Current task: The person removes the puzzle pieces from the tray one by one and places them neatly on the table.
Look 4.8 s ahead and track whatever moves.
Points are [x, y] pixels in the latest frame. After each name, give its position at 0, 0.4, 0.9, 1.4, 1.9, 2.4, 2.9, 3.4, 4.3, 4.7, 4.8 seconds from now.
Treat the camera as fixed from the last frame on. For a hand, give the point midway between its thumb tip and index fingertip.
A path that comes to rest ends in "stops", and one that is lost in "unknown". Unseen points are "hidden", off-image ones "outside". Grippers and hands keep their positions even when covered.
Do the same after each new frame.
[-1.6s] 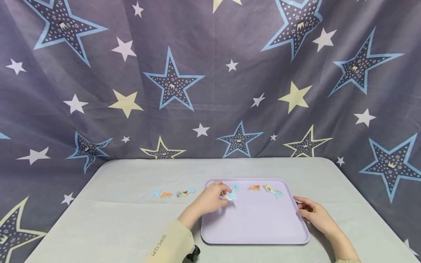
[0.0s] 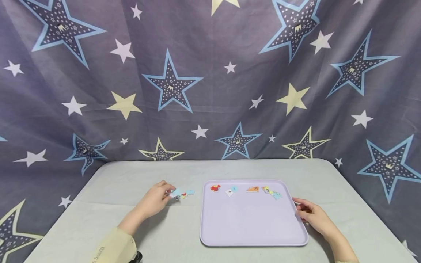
blue and white puzzle piece: [174, 193] [160, 192] [148, 192] [136, 193] [139, 194] stops
left hand: [170, 193] [155, 191] [143, 190] [133, 191] [135, 194] [137, 194] [137, 194] [159, 189] [202, 185] [213, 187] [213, 187]

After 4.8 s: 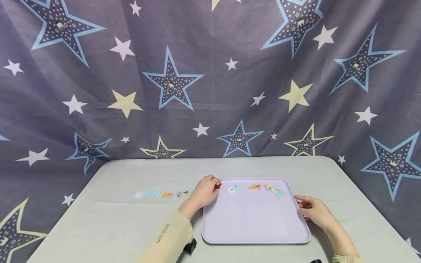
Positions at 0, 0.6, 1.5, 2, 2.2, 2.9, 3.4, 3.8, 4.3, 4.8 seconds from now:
red puzzle piece: [218, 186] [218, 187] [220, 190] [221, 189] [218, 187] [207, 189] [197, 195] [190, 200] [183, 205] [181, 206]
left hand: [215, 186] [216, 188] [219, 191] [219, 189] [217, 187] [206, 189] [197, 195] [190, 199] [182, 205] [181, 207]

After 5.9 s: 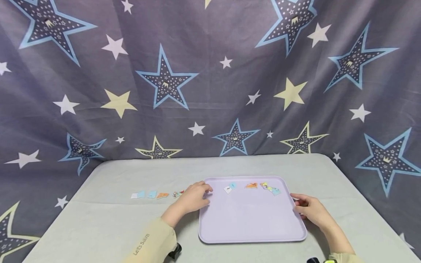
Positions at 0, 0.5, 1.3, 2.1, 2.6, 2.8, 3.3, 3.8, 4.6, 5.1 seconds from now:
blue and white puzzle piece with dark mark: [230, 188] [230, 188] [232, 187] [232, 193] [230, 192] [229, 192] [225, 191] [214, 191] [190, 196] [172, 200]
left hand: [206, 195] [217, 191] [226, 190] [227, 193] [225, 192] [223, 191] [219, 190] [209, 189] [186, 194] [168, 200]

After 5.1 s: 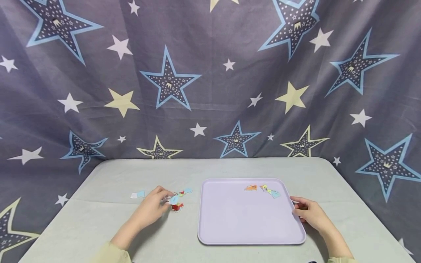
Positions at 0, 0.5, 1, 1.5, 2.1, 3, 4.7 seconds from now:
blue and white puzzle piece with dark mark: [172, 199] [159, 206] stops
left hand: [168, 200] [155, 205] [155, 206] [156, 204] [187, 192] [230, 188] [249, 191]

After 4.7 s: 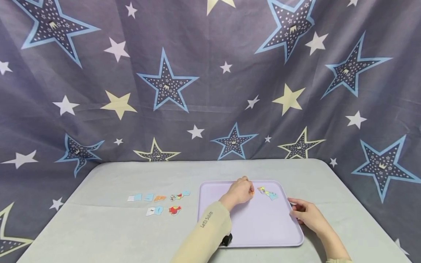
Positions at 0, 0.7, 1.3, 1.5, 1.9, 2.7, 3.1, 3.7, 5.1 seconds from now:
orange puzzle piece: [252, 191] [248, 190] [239, 195] [233, 197] [221, 200] [189, 203] [174, 204] [152, 206] [140, 210]
left hand: [247, 193] [244, 191] [237, 194] [232, 196] [221, 199] [190, 201] [175, 203] [154, 203] [141, 209]

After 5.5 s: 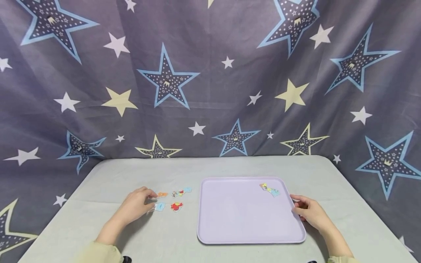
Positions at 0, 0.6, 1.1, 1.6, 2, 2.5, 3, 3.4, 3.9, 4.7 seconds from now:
left hand: [152, 200] [184, 195] [208, 192] [227, 193] [241, 193] [253, 194] [259, 193] [265, 192] [262, 196] [259, 198]

